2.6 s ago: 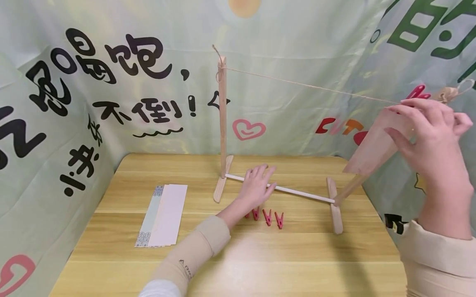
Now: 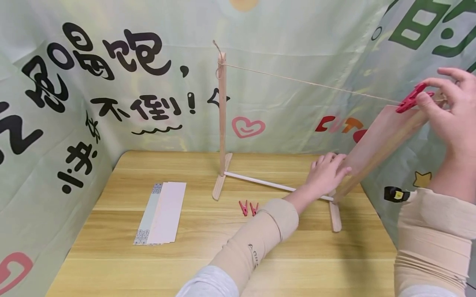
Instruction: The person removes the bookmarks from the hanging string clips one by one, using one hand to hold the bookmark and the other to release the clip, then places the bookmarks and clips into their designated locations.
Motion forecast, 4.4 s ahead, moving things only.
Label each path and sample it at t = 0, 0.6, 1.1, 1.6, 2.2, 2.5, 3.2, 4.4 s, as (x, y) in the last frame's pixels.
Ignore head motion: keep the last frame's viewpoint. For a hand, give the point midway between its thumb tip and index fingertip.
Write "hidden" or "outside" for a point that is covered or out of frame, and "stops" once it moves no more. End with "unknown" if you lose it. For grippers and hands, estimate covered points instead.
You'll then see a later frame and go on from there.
pink paper bookmark: (378, 139) (374, 139) (371, 139) (367, 142) (346, 145) (333, 151) (300, 160) (247, 173)
red clothespin: (412, 97) (412, 98) (416, 95) (431, 89) (426, 97) (411, 109) (368, 138) (324, 172)
left hand: (356, 162) (350, 161) (348, 161) (345, 164) (325, 166) (314, 171) (286, 180) (240, 192)
right hand: (426, 83) (427, 87) (432, 81) (447, 72) (444, 80) (425, 101) (379, 135) (328, 171)

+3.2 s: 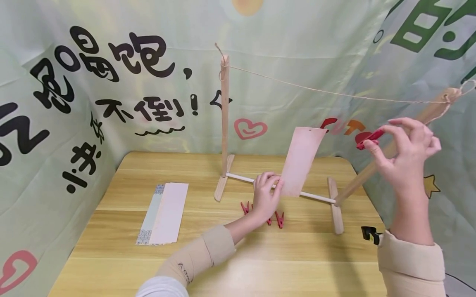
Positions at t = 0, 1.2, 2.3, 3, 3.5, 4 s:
pink paper bookmark: (301, 161) (249, 174) (210, 186) (190, 198) (181, 206) (179, 210)
red clothespin: (370, 139) (326, 173) (306, 198) (300, 211) (299, 217) (299, 219)
left hand: (288, 181) (242, 193) (204, 203) (182, 211) (172, 216) (170, 219)
right hand: (381, 137) (329, 172) (308, 198) (302, 210) (301, 215) (300, 219)

